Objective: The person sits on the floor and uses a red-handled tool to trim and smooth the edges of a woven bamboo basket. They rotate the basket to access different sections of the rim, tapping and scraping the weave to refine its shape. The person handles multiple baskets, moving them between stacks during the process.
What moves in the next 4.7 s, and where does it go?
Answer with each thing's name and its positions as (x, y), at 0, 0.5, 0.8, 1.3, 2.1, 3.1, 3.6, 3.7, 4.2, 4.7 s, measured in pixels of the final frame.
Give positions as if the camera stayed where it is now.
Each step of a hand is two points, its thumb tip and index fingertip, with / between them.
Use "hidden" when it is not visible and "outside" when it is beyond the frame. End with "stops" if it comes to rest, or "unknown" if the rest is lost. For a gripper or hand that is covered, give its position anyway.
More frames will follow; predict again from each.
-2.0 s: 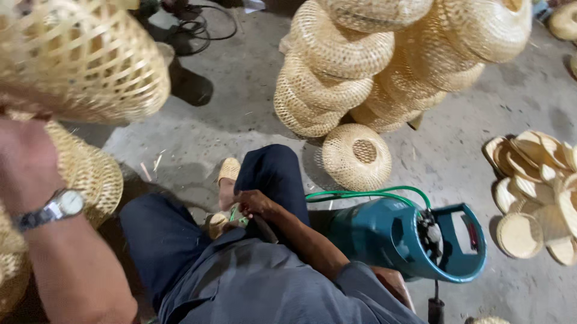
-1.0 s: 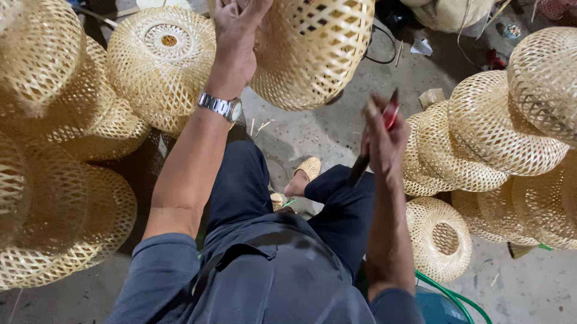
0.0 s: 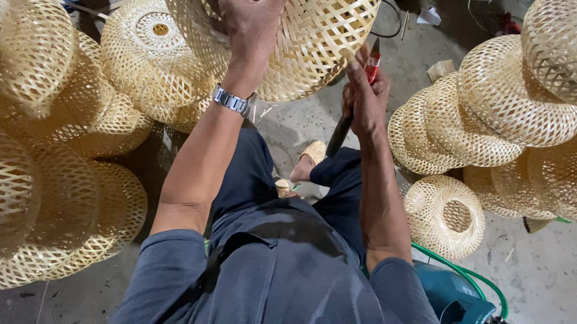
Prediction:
woven bamboo basket: (275, 27) (291, 24) (278, 25) (276, 24) (264, 24) (227, 50) (239, 56) (242, 57) (262, 49) (265, 9)
red-handled knife: (357, 99) (350, 113) (376, 95) (377, 79) (363, 87) (354, 139) (344, 87) (345, 84) (414, 104) (394, 107)
left hand: outside/(266, 23) outside/(260, 11) outside/(268, 18) outside/(279, 7) (303, 4)/outside (285, 52)/(235, 28) (287, 50)/(234, 11) (288, 51)/(254, 9) (295, 56)/(277, 20) (282, 50)/(248, 26)
right hand: (352, 65)/(353, 47) (359, 79)/(344, 77) (377, 64)/(370, 51) (349, 57)/(364, 49) (360, 87)/(366, 59) (353, 83)/(366, 58) (328, 85)/(361, 41) (336, 89)/(355, 42) (350, 85)/(334, 53) (348, 92)/(336, 60)

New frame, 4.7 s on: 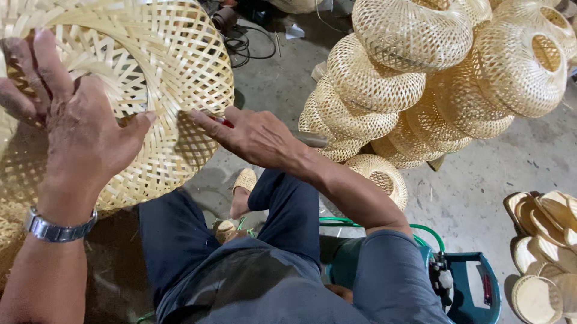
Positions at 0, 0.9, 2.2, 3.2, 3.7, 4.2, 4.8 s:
woven bamboo basket: (99, 90) (99, 110) (78, 109) (73, 117) (91, 108) (136, 103) (134, 93)
red-handled knife: (266, 131) (239, 129) (202, 156) (205, 159) (278, 164) (250, 147) (261, 124)
left hand: (143, 117)/(94, 107) (141, 91)/(84, 65) (158, 99)/(94, 88) (148, 107)/(70, 131) (142, 103)/(103, 101) (143, 84)/(97, 100) (145, 107)/(92, 100)
right hand: (223, 133)/(192, 113) (218, 128)/(222, 85) (174, 114)/(188, 75) (176, 109)/(182, 80) (270, 110)/(275, 95) (226, 136)/(233, 113) (229, 98)/(237, 71)

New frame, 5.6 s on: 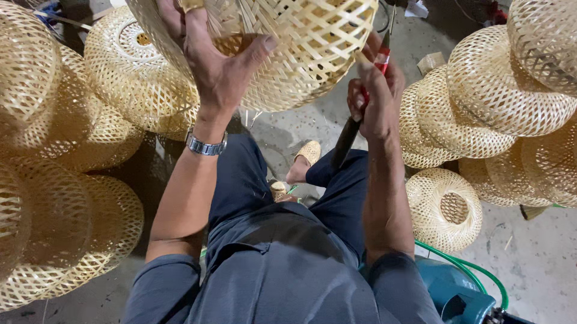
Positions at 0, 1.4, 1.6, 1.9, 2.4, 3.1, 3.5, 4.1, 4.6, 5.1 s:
woven bamboo basket: (254, 31) (253, 53) (255, 55) (251, 38) (256, 46) (252, 29) (246, 23) (249, 21) (253, 31) (237, 77)
red-handled knife: (367, 95) (348, 109) (339, 105) (340, 116) (356, 119) (345, 117) (365, 93) (348, 108) (349, 118) (332, 140)
left hand: (265, 47)/outside (260, 14)/(233, 15) (263, 15)/(236, 19) (273, 20)/outside (273, 26)/outside (290, 45)/(224, 4) (291, 68)/(243, 47) (293, 83)/(254, 54) (286, 89)/(252, 67) (286, 112)/(241, 91)
right hand: (364, 65)/(368, 32) (330, 97)/(334, 85) (316, 97)/(323, 78) (317, 105)/(328, 83) (344, 83)/(349, 77) (329, 85)/(337, 70) (354, 56)/(365, 41) (334, 67)/(336, 62) (346, 76)/(344, 83) (327, 109)/(323, 106)

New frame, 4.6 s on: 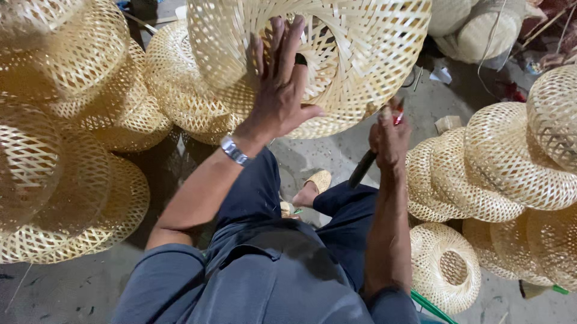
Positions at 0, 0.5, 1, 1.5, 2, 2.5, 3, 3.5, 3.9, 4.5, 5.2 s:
woven bamboo basket: (308, 50) (282, 88) (272, 104) (276, 105) (279, 103) (283, 99) (304, 93) (296, 75) (285, 80) (304, 62) (354, 30)
red-handled knife: (379, 146) (357, 164) (345, 142) (369, 176) (375, 177) (379, 188) (353, 192) (331, 209) (332, 208) (370, 158) (326, 213)
left hand: (327, 107)/(302, 82) (322, 128)/(286, 101) (303, 142)/(276, 105) (304, 148)/(283, 116) (303, 147)/(284, 119) (305, 142)/(276, 104) (317, 107)/(284, 96) (298, 84)/(272, 77) (312, 95)/(273, 78) (303, 96)/(274, 71) (309, 73)/(266, 29)
right hand: (385, 107)/(380, 112) (358, 133)/(354, 130) (338, 145)/(352, 118) (331, 145)/(335, 114) (334, 150)/(333, 118) (392, 140)/(395, 125) (370, 144)/(357, 138) (340, 175)/(330, 173) (338, 170)/(330, 171) (368, 147)/(364, 153) (332, 181)/(325, 189)

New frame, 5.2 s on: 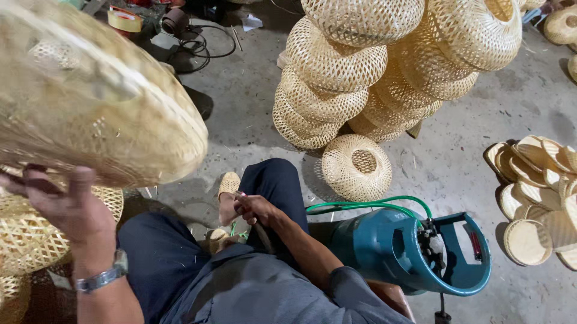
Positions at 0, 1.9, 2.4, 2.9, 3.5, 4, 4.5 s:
woven bamboo basket: (90, 95) (169, 113) (165, 115) (161, 117) (119, 131) (113, 139) (107, 148)
red-handled knife: (254, 223) (255, 225) (256, 229) (256, 226) (267, 220) (251, 187) (204, 142)
left hand: (68, 170)/(1, 154) (132, 154)/(104, 139) unknown
right hand: (238, 194)/(238, 206) (235, 203)/(239, 216) (233, 205)/(238, 216) (234, 202)/(238, 214) (246, 203)/(240, 210) (232, 167)/(229, 163) (176, 140)/(172, 127)

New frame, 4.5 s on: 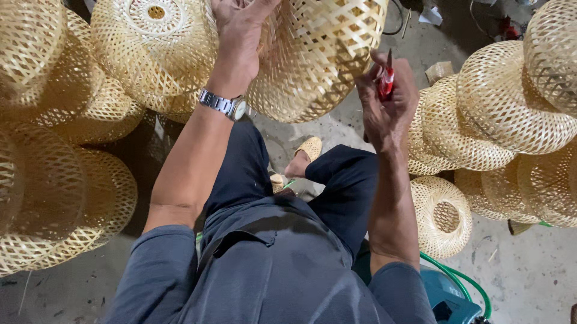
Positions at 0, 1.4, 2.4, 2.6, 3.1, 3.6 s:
woven bamboo basket: (302, 43) (279, 37) (242, 3) (245, 7) (244, 13) (245, 33)
red-handled knife: (381, 93) (358, 113) (326, 201) stops
left hand: (272, 2)/outside (288, 30)/outside (291, 63)/(242, 34) (292, 68)/(248, 41) (286, 81)/(259, 45) (286, 88)/(256, 49)
right hand: (357, 75)/(369, 60) (349, 88)/(357, 65) (322, 167)/(315, 173) stops

